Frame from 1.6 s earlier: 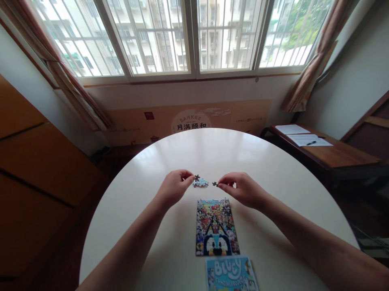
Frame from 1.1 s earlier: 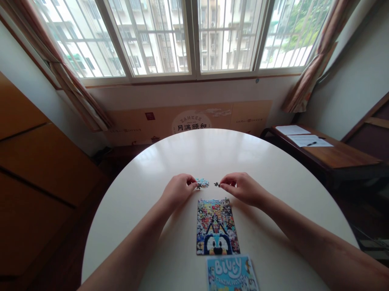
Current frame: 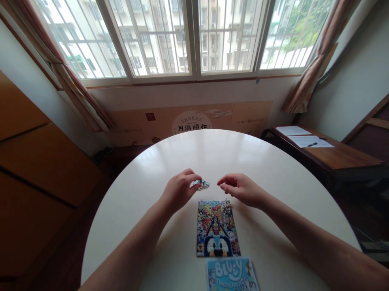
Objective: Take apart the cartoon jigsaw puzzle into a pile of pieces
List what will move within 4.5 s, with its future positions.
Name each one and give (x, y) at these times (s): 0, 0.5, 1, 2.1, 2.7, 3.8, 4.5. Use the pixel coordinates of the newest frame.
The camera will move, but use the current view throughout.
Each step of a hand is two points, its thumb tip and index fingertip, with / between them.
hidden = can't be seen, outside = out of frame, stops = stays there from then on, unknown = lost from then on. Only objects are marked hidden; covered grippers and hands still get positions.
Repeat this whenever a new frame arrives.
left hand: (199, 185)/(202, 183) (196, 184)/(203, 178) (205, 204)/(203, 203) (213, 211)/(220, 210) (212, 211)/(219, 211) (213, 211)/(226, 211) (213, 210)/(227, 212)
right hand: (220, 186)/(217, 188) (222, 187)/(218, 190) (227, 200)/(229, 204) (227, 204)/(227, 205) (227, 205)/(226, 206) (229, 206)/(226, 208) (230, 204)/(225, 206)

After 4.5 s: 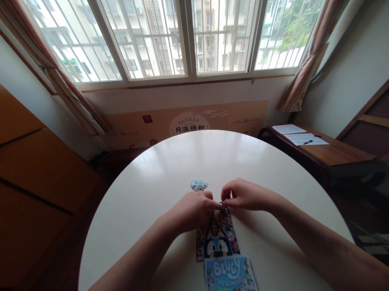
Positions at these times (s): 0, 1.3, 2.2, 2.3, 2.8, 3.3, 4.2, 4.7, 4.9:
small jigsaw piece: (221, 203) (202, 180) hidden hidden hidden hidden hidden hidden hidden
left hand: (211, 211)/(225, 213) (200, 182)/(202, 180) (198, 188)/(202, 188) (199, 197)/(203, 196) (195, 208)/(198, 209) (196, 208)/(199, 210) (196, 207)/(198, 206) stops
right hand: (228, 204)/(223, 206) (218, 189)/(215, 188) (224, 197)/(223, 201) (224, 200)/(221, 202) (219, 216)/(211, 212) (216, 221)/(208, 222) (217, 220)/(211, 222) (218, 219)/(209, 221) (216, 220)/(211, 224)

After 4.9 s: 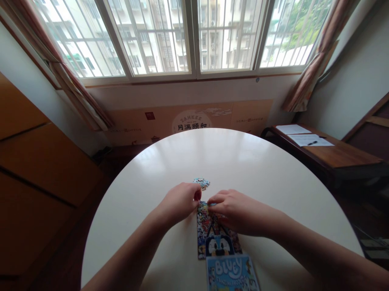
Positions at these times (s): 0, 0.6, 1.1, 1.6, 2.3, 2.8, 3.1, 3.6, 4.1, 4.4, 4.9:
small jigsaw piece: (200, 204) (201, 203) (201, 202) (194, 188) hidden hidden hidden hidden hidden hidden hidden
small jigsaw piece: hidden hidden hidden hidden (206, 204) (206, 204) (206, 203) (206, 203) (206, 203) (206, 195) (194, 180)
left hand: (198, 203)/(199, 204) (198, 203)/(198, 204) (199, 202)/(197, 203) (193, 187)/(190, 188) (194, 185)/(195, 186) (201, 206)/(204, 206) (202, 207)/(205, 207) (202, 207)/(205, 207) (201, 206)/(205, 207) (202, 196)/(204, 197) (194, 179)/(196, 177)
right hand: (218, 218)/(213, 222) (220, 219)/(213, 223) (217, 225)/(204, 217) (216, 229)/(202, 216) (224, 219)/(216, 214) (222, 221)/(215, 218) stops

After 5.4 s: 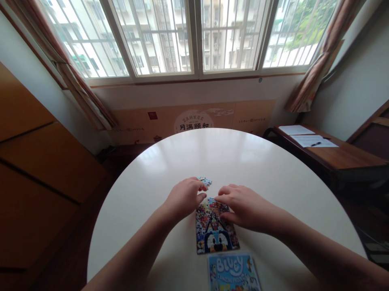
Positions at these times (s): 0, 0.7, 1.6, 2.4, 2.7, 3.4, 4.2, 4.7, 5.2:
small jigsaw piece: hidden hidden hidden hidden (217, 202) (217, 202) (216, 198) (217, 188) (212, 181)
left hand: (204, 195)/(207, 194) (211, 204)/(212, 199) (209, 203)/(213, 201) (209, 199)/(214, 199) (207, 197)/(213, 198) (206, 195)/(210, 196) (202, 213)/(218, 210) (200, 185)/(201, 183) (196, 180)/(199, 179)
right hand: (223, 216)/(218, 210) (224, 208)/(220, 204) (224, 201)/(222, 203) (225, 203)/(222, 206) (225, 202)/(223, 204) (225, 201)/(223, 205) (223, 197)/(220, 199) (224, 188)/(220, 191) (217, 182)/(212, 180)

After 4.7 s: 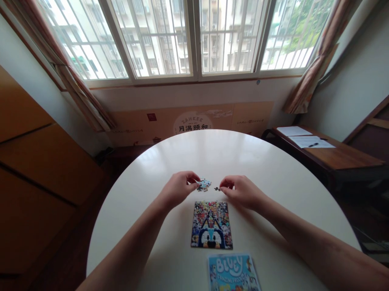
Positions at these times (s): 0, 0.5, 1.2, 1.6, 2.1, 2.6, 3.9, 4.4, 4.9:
small jigsaw piece: (216, 188) (211, 182) hidden hidden hidden hidden hidden hidden hidden
small jigsaw piece: hidden (197, 203) (197, 203) (199, 204) (200, 204) (195, 187) hidden hidden hidden
small jigsaw piece: hidden hidden hidden hidden hidden hidden (209, 205) (210, 204) (214, 198)
left hand: (200, 185)/(201, 184) (195, 181)/(198, 180) (195, 205)/(197, 204) (194, 209)/(197, 207) (195, 206)/(197, 206) (191, 188)/(193, 188) (201, 208)/(205, 206) (204, 203)/(204, 204) (206, 199)/(207, 199)
right hand: (223, 189)/(219, 191) (216, 182)/(212, 181) (218, 186)/(212, 176) (221, 204)/(211, 204) (216, 221)/(205, 221) (216, 222)/(205, 221) (229, 228)/(213, 219) (229, 229)/(214, 218) (220, 204)/(218, 197)

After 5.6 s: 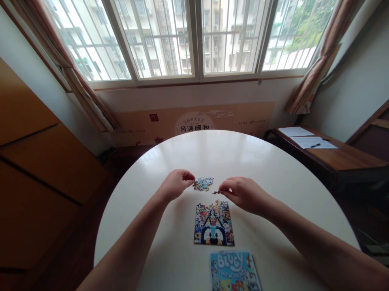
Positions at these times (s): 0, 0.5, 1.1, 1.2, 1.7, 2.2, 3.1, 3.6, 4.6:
small jigsaw piece: hidden hidden (219, 202) (219, 202) (219, 201) (218, 200) (199, 182) hidden hidden
small jigsaw piece: hidden hidden hidden hidden hidden (223, 207) (224, 202) (223, 197) hidden
left hand: (193, 182)/(195, 182) (194, 178)/(194, 179) (214, 201)/(216, 197) (217, 203)/(219, 198) (217, 205)/(219, 201) (216, 200)/(219, 200) (199, 183)/(199, 184) (216, 207)/(209, 205) (200, 201)/(198, 203)
right hand: (222, 192)/(219, 195) (217, 185)/(214, 186) (228, 197)/(224, 197) (228, 202)/(225, 201) (231, 206)/(227, 207) (231, 207)/(228, 208) (228, 203)/(228, 205) (226, 197)/(227, 201) (226, 190)/(220, 190)

